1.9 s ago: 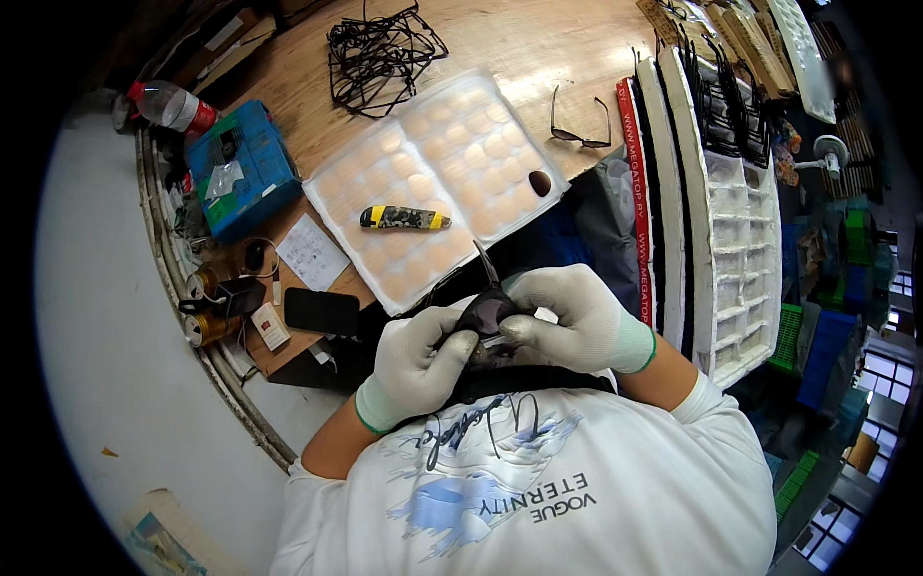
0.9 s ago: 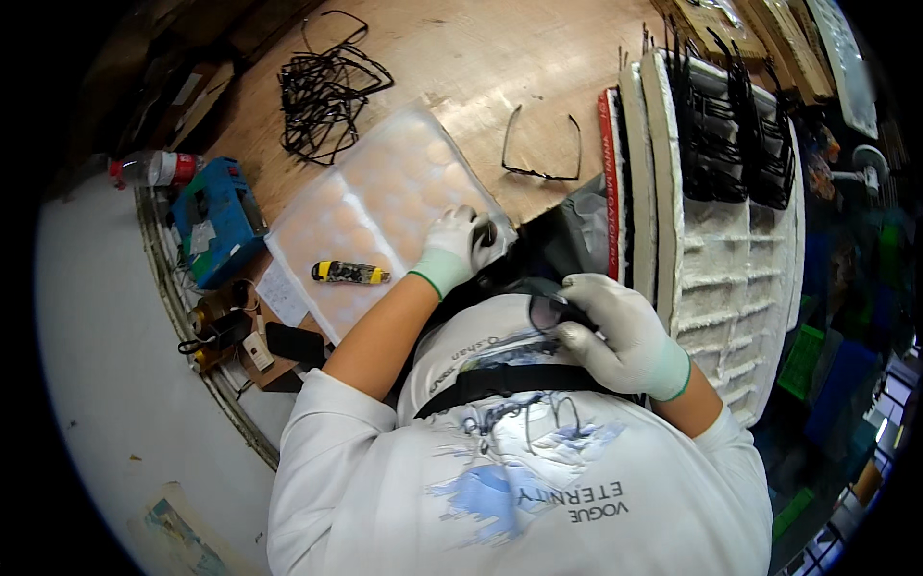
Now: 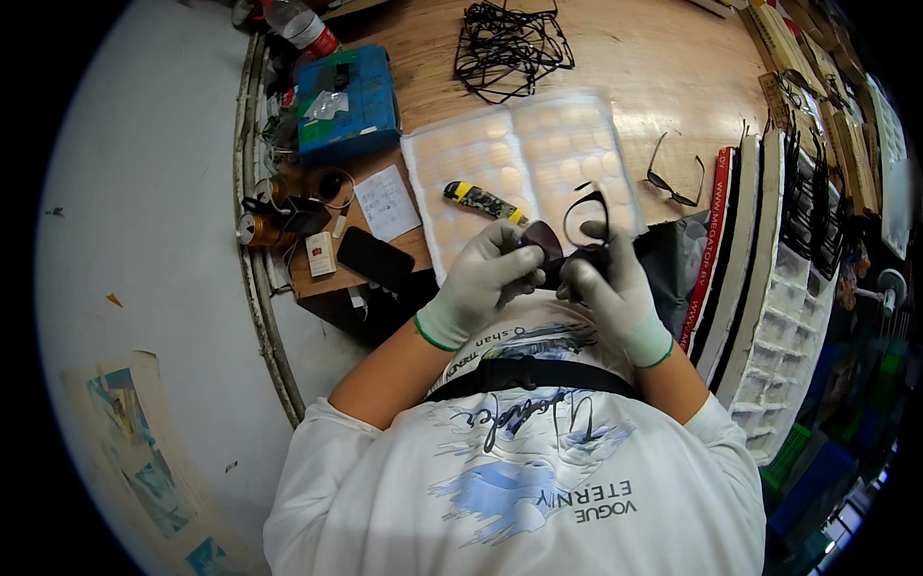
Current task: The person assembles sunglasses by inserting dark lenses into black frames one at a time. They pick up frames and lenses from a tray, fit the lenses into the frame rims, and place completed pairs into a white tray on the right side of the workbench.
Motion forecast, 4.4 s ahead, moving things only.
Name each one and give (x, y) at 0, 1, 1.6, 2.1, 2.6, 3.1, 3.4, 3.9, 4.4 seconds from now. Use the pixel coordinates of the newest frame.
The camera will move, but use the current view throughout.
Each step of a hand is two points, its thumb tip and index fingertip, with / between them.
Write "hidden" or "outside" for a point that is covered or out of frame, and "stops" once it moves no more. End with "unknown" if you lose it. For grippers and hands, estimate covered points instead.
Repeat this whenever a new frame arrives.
black sunglasses: (580, 256) (526, 282) (520, 289) (517, 290) (518, 299) (537, 284) (560, 259) (661, 194) (664, 192)
dark sunglass lens: (541, 239) (519, 281) (515, 287) (511, 288) (511, 297) (528, 280) hidden hidden hidden
thin translucent white sheet: (519, 176) (519, 176) (519, 176) (519, 176) (519, 176) (519, 176) (519, 176) (519, 176) (518, 198)
left hand: (532, 254)/(532, 248) (508, 291)/(514, 286) (513, 293)/(515, 295) (509, 298)/(522, 295) (507, 309)/(516, 303) (515, 305)/(517, 298) (545, 266)/(549, 250) (464, 214)/(473, 197) (467, 210)/(470, 208)
right hand: (579, 263)/(578, 237) (538, 310)/(529, 294) (536, 311)/(535, 303) (530, 315)/(525, 303) (532, 318)/(529, 301) (539, 310)/(538, 290) (583, 278)/(575, 254) (662, 206)/(662, 191) (577, 111)/(577, 97)

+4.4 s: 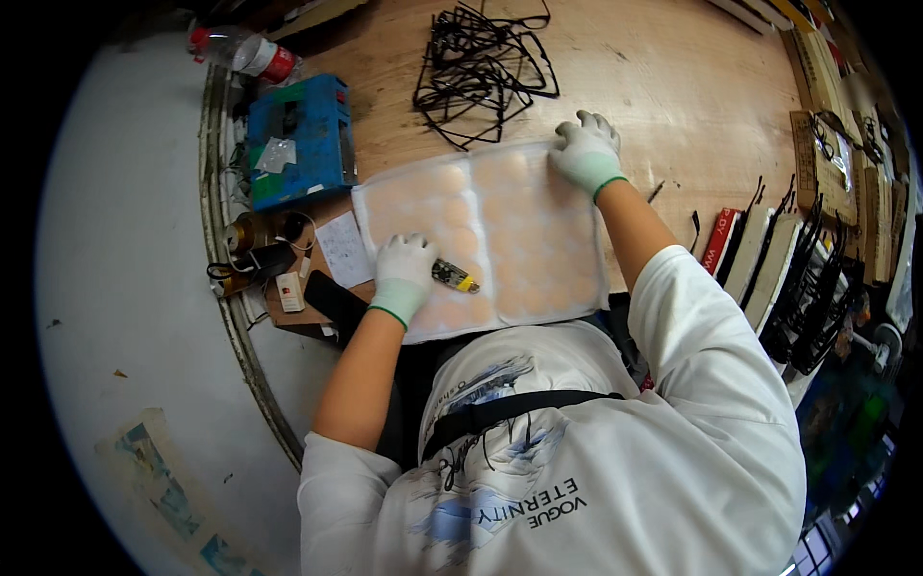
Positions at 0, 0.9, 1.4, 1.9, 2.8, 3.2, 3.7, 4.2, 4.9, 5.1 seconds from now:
yellow and black utility knife: (441, 271) (431, 307) (434, 311) (432, 318) (425, 314) (429, 318) (413, 318) stops
thin translucent white sheet: (483, 242) (529, 336) (541, 368) (689, 307) hidden hidden hidden hidden hidden hidden
bunch of black eyeglass frames: (482, 73) (482, 73) (482, 73) (482, 73) (482, 73) (482, 73) (482, 73) (492, 65) (464, 68) (485, 28)
left hand: (425, 262)/(429, 258) (423, 322)/(421, 301) (424, 329)/(423, 303) (426, 344)/(424, 326) (409, 347)/(405, 334) (411, 338)/(409, 321) (425, 208)/(438, 187) (436, 86)/(455, 110) (450, 58)/(449, 65) (479, 50)/(457, 42)
right hand: (558, 150)/(563, 129) (696, 365)/(695, 349) (584, 415)/(585, 404) (651, 321)/(695, 313) (645, 296)/(655, 291) (635, 336)/(660, 327) (623, 197)/(641, 172) (490, 8)/(507, 7) (485, 43)/(478, 57) (546, 33)/(528, 45)

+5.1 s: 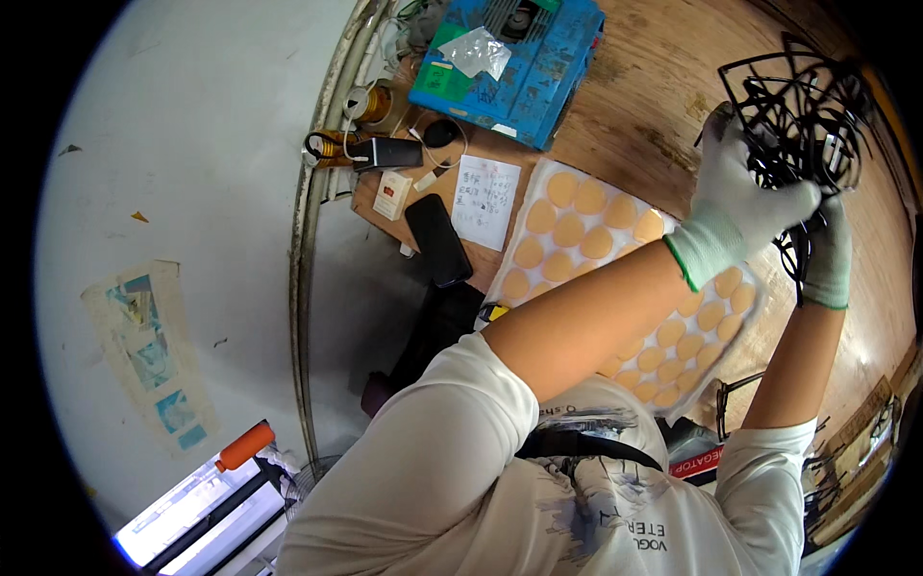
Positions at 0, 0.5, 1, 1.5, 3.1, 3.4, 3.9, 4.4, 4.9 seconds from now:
bunch of black eyeglass frames: (798, 137) (796, 454) outside outside hidden hidden hidden hidden hidden
large gray cloth liner: hidden hidden hidden hidden (583, 478) (583, 478) (583, 478) (585, 479) (571, 551)
left hand: (801, 186)/(785, 146) (686, 490)/(749, 440) outside/(539, 574) outside (496, 544)/(511, 520) (526, 445)/(537, 427) (547, 444)/(543, 430) (553, 430)/(561, 421) (532, 541)/(539, 542)
right hand: (827, 188)/(801, 171) (807, 458)/(822, 405) outside/(622, 572) outside (494, 461)/(494, 456) (515, 500)/(514, 492) (525, 498)/(524, 496) (546, 497)/(547, 494) (526, 534)/(543, 529)

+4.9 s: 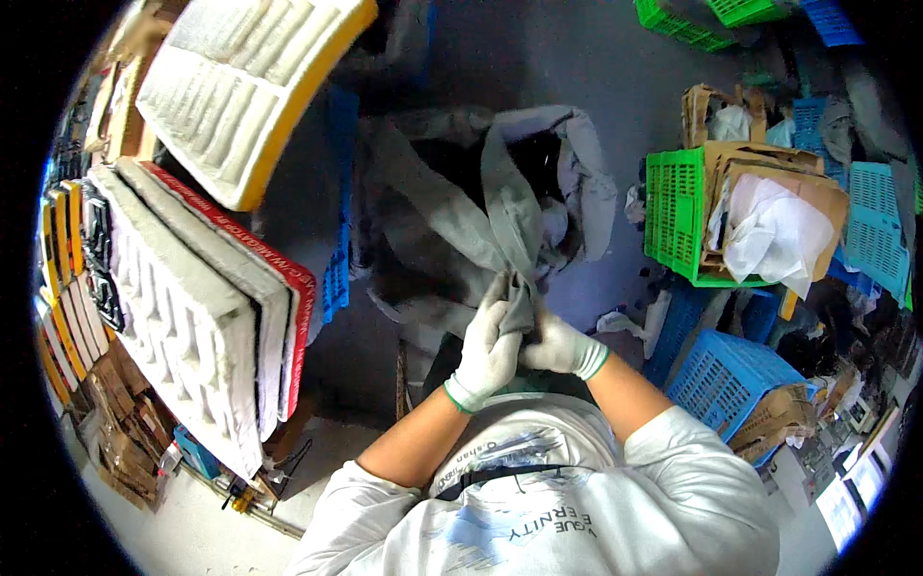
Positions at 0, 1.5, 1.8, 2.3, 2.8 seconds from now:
large gray cloth liner: (490, 223) (554, 445) (556, 464) (545, 388) (596, 304)
left hand: (511, 333)/(523, 308) outside/(486, 530) (444, 560)/(473, 470) (477, 439)/(505, 330) (534, 366)/(563, 316)
right hand: (511, 345)/(506, 299) (492, 476)/(485, 451) outside (545, 529)/(543, 443) (533, 376)/(543, 347)

